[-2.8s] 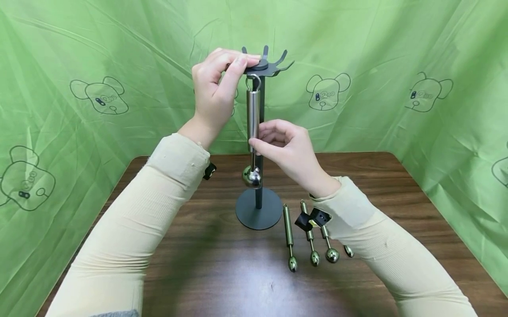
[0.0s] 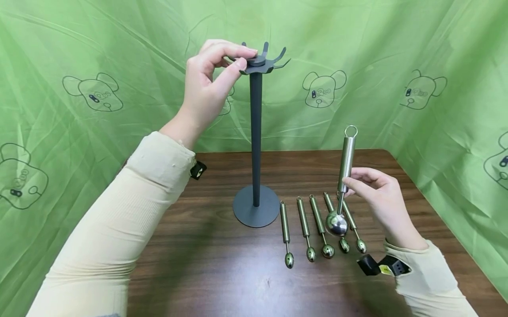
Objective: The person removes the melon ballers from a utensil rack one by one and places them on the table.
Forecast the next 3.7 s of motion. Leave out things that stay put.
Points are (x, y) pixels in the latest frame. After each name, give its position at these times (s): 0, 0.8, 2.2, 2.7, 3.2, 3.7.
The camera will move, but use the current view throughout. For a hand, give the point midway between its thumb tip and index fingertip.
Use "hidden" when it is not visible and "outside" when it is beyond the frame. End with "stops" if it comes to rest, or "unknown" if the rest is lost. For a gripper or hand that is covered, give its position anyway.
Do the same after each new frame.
large steel melon baller: (344, 180) (371, 189) (372, 214) (370, 218) stops
left hand: (247, 55) (235, 63) (203, 121) (204, 142) (206, 162) (211, 176)
right hand: (345, 178) (371, 185) (370, 207) (369, 213) (369, 214) (374, 211)

